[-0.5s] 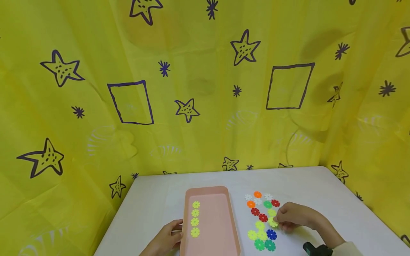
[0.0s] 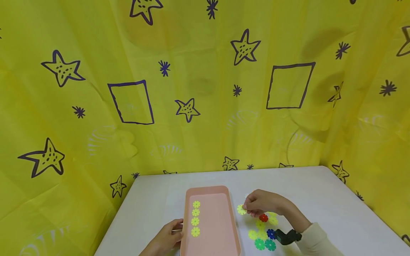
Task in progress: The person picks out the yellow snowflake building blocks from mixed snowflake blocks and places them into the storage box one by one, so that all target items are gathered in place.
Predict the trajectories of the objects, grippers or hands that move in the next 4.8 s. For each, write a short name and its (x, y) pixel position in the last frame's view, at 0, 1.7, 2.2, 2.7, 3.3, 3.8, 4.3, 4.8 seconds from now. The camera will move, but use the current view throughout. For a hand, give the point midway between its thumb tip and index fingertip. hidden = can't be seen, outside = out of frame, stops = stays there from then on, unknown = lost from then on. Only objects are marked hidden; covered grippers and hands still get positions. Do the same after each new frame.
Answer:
yellow snowflake block: (242, 210) (195, 248) stops
right hand: (248, 211) (202, 247) unknown

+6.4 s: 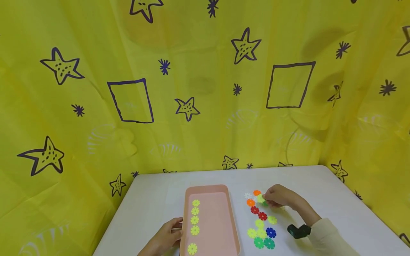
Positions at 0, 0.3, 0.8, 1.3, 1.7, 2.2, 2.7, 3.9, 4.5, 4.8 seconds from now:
yellow snowflake block: (261, 198) (243, 193) (218, 190) (207, 196) (206, 201) stops
right hand: (268, 201) (249, 196) (224, 192) (215, 197) (212, 202) (213, 204) (214, 204) (262, 198) (275, 219) (276, 220)

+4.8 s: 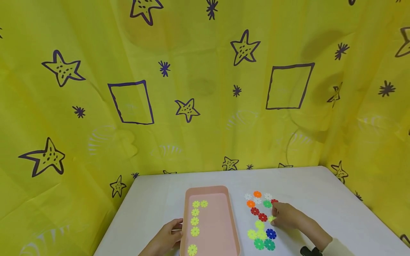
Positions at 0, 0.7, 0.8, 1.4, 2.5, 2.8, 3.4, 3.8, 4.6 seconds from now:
yellow snowflake block: (272, 220) (273, 219) (273, 219) (274, 218) (259, 204) (241, 199) (213, 199) (207, 206) (204, 211)
right hand: (276, 221) (279, 219) (279, 219) (280, 219) (266, 208) (248, 202) (220, 201) (212, 207) (210, 214)

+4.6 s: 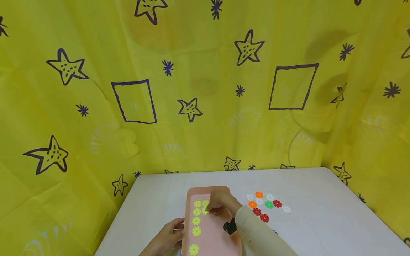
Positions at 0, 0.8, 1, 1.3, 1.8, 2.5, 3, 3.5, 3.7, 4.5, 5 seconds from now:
right hand: (212, 213) (215, 208) (220, 200) (239, 197) (265, 204) (283, 204) (278, 213) (265, 227) (264, 227) (265, 224) (266, 222)

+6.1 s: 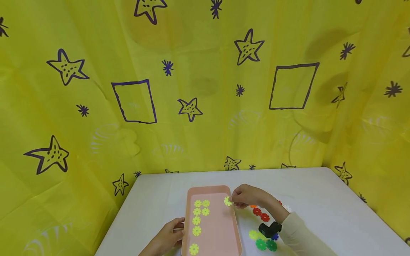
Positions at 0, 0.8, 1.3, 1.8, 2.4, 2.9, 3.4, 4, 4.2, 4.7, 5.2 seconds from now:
yellow snowflake block: (228, 201) (206, 215) (204, 220) stops
yellow snowflake block: (254, 235) (254, 235) (254, 235) (254, 235) (254, 235) (254, 235) (254, 235) (250, 231) (250, 228) (256, 221) (257, 221)
right hand: (235, 204) (212, 216) (211, 223) (212, 221) (230, 201) (257, 212) (258, 238) (253, 233) (254, 227) (262, 222) (264, 222)

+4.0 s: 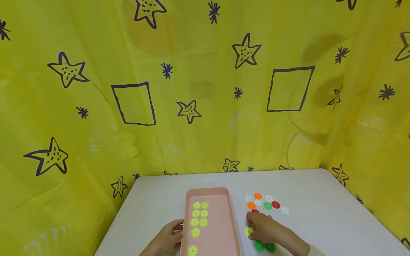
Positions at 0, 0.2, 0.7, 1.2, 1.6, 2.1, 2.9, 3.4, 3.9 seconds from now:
yellow snowflake block: (249, 232) (248, 229) (254, 222) (255, 223) (247, 209) (223, 206) (205, 225) (206, 230) (204, 232)
right hand: (252, 234) (252, 228) (260, 223) (262, 223) (255, 212) (230, 208) (211, 225) (212, 233) (212, 234)

